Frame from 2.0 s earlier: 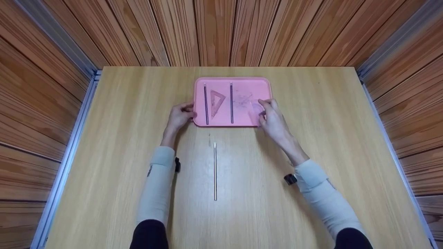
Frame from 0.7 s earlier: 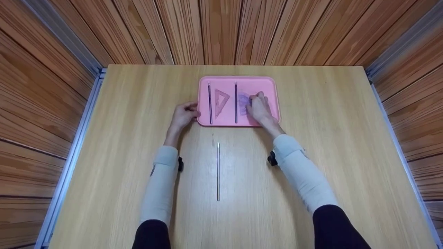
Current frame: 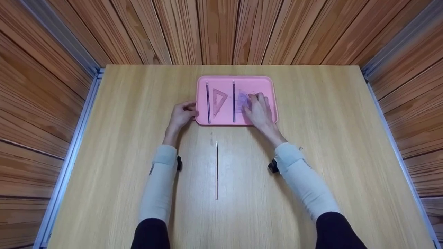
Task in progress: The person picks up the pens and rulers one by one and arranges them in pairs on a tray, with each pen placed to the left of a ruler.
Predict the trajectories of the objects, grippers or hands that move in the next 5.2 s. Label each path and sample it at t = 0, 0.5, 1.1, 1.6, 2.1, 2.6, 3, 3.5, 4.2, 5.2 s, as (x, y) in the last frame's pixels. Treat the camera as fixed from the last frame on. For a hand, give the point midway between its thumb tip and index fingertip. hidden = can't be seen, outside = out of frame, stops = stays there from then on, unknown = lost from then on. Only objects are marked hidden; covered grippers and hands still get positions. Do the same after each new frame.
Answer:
red pencil: (217, 170) (217, 170) (217, 170) (217, 170) (218, 168) (219, 172) (219, 173) (220, 170) (231, 144) (255, 101)
right hand: (250, 101) (248, 107) (239, 128) (220, 155) (219, 170) (220, 170) (220, 170) (220, 166) (233, 140) (257, 97)

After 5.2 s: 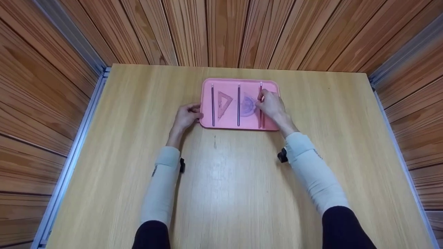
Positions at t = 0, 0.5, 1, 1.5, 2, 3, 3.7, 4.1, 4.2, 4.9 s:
right hand: (262, 102) (261, 104) (261, 107) (259, 110) (267, 123) (294, 154) (300, 163) stops

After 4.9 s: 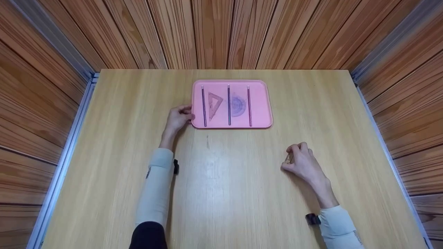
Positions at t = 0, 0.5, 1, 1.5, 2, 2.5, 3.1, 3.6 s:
clear triangle ruler with black markings: (291, 160) (288, 155) (279, 131) (270, 109) (259, 100) (259, 102) stops
right hand: (290, 159) (287, 154) (278, 130) (269, 108) (258, 100) (258, 103) (258, 105) (260, 106)

